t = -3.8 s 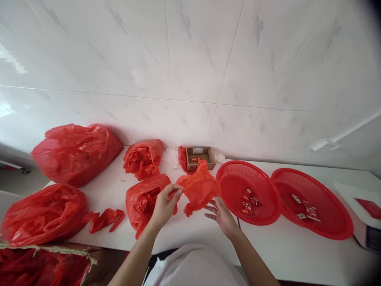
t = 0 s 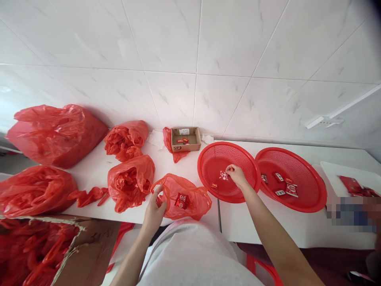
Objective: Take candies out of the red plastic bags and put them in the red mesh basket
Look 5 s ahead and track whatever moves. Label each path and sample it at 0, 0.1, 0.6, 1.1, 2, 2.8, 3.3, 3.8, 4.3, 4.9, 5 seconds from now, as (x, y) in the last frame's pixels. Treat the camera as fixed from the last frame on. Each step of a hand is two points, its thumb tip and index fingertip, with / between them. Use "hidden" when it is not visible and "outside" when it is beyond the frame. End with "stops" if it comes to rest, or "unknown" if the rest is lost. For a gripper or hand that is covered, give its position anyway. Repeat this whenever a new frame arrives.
small red plastic bag: (183, 198) (184, 198) (183, 200) (178, 201) (171, 204) (169, 195) (177, 198) (186, 207) (180, 196) (171, 180) (173, 182)
red and white wrapped candies: (224, 175) (214, 178) (166, 208) (166, 208) (166, 208) hidden hidden hidden hidden hidden hidden
left hand: (166, 202)/(163, 186) (166, 201)/(164, 185) (162, 202)/(159, 185) (159, 203)/(148, 186) (149, 201)/(148, 208) (126, 195)/(125, 198) (175, 198)/(174, 176) (176, 181)/(184, 189) (169, 191)/(180, 189) (147, 211)/(156, 204) (142, 212)/(151, 203)
right hand: (225, 171)/(224, 172) (215, 173)/(214, 173) (209, 177)/(207, 172) (214, 186)/(215, 180) (194, 203)/(190, 195) (204, 177)/(201, 174) (183, 195)/(177, 193) (185, 187)/(181, 187) (182, 181)/(173, 175) (206, 166)/(205, 174) (203, 166)/(202, 173)

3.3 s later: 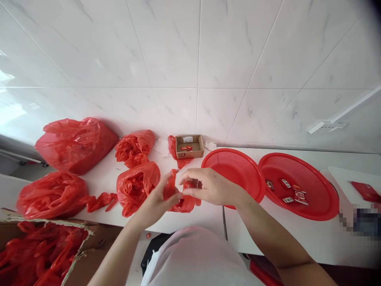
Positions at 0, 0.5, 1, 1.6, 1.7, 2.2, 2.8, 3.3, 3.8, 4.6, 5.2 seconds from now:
small red plastic bag: (182, 197) (189, 207) (184, 197) (176, 183) (178, 184) (118, 225) (25, 268) outside outside outside hidden
small red plastic bag: (101, 202) (101, 202) (101, 202) (101, 202) (101, 202) (101, 202) (101, 202) (101, 202) (101, 202) (97, 210) (105, 206)
red bag stuffed with bags: (138, 187) (138, 187) (138, 187) (138, 187) (138, 187) (138, 187) (138, 187) (138, 187) (143, 185) (146, 184) (146, 184)
left hand: (180, 196)/(178, 177) (181, 181)/(187, 189) (174, 192)/(184, 190) (154, 210)/(162, 205) (149, 211)/(158, 204) (33, 241)/(57, 239) outside (80, 217)/(85, 214) (132, 199)/(131, 195) (115, 208)/(115, 205) (105, 199)/(105, 199)
right hand: (186, 191)/(181, 189) (189, 186)/(185, 186) (186, 182)/(178, 177) (208, 169)/(208, 177) (205, 168)/(205, 176) (194, 185)/(195, 186) (179, 189)/(183, 190) (167, 194)/(171, 195) (171, 200)/(174, 203) (164, 204)/(166, 208) (170, 204)/(170, 208)

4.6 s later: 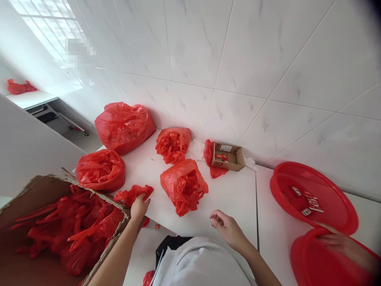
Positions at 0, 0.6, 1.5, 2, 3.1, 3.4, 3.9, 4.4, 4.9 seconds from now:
small red plastic bag: (133, 195) (145, 195) (257, 236) hidden (267, 217) (297, 232) (264, 221) (281, 234) (267, 255)
left hand: (149, 198)/(147, 194) (147, 189)/(145, 188) (251, 214)/(244, 200) (241, 210)/(235, 205) (251, 215)/(250, 209) (210, 215)/(214, 207) (238, 221)/(238, 215) (227, 220)/(236, 208) (225, 227)/(226, 212)
right hand: (212, 219)/(212, 223) (219, 221)/(217, 225) (256, 208)/(250, 206) unknown

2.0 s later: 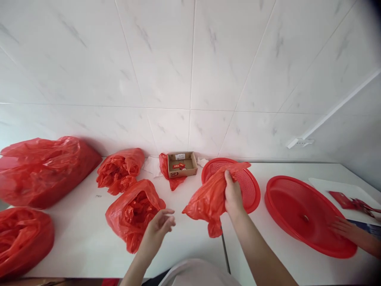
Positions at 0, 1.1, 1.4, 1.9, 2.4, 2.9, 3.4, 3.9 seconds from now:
small red plastic bag: hidden (195, 215) (217, 218) (201, 219) (215, 224) (209, 252) (207, 244) (202, 244)
red mesh basket: (238, 183) (238, 183) (238, 183) (238, 183) (238, 183) (238, 183) (231, 195) (230, 201)
left hand: (177, 218)/(177, 215) (190, 218)/(191, 212) (167, 235)/(171, 224) (191, 229)/(192, 222) (175, 235)/(185, 216) (174, 243)/(178, 225) (176, 243)/(179, 221) (175, 240)/(170, 224)

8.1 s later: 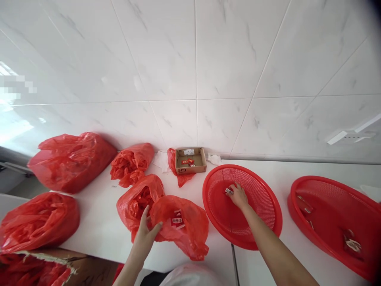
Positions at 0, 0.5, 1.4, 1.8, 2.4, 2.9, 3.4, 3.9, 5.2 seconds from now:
small red plastic bag: (182, 225) (180, 227) (172, 225) (160, 230) (151, 227) (159, 243) (164, 200) (158, 227) (149, 220)
white and red wrapped candy: (229, 191) (216, 190) hidden hidden hidden hidden hidden hidden hidden
left hand: (162, 217)/(148, 204) (158, 223)/(156, 221) (143, 226)/(143, 234) (122, 209)/(126, 212) (159, 226)/(169, 186) (162, 192)/(171, 197) (162, 193)/(164, 196) (160, 186)/(167, 181) (141, 201)/(153, 191)
right hand: (229, 192)/(229, 189) (211, 191)/(214, 190) (210, 221)/(204, 204) (207, 206)/(206, 198) (164, 216)/(164, 202) (158, 205)/(160, 195) (170, 178)/(166, 171) (158, 194)/(161, 198) (147, 185)/(159, 179)

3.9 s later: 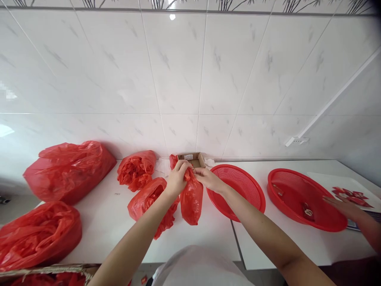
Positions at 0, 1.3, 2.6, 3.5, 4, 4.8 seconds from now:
small red plastic bag: (191, 199) (186, 193) (176, 188) outside hidden hidden
red bag stuffed with bags: (152, 206) (152, 206) (152, 206) (152, 206) (152, 206) (142, 206)
left hand: (187, 173)/(192, 168) (175, 183)/(183, 175) (145, 194)/(152, 201) outside unknown
right hand: (191, 174)/(190, 179) (187, 166)/(190, 165) (198, 160)/(202, 159) (194, 187)/(197, 185) (196, 190)/(198, 190) unknown

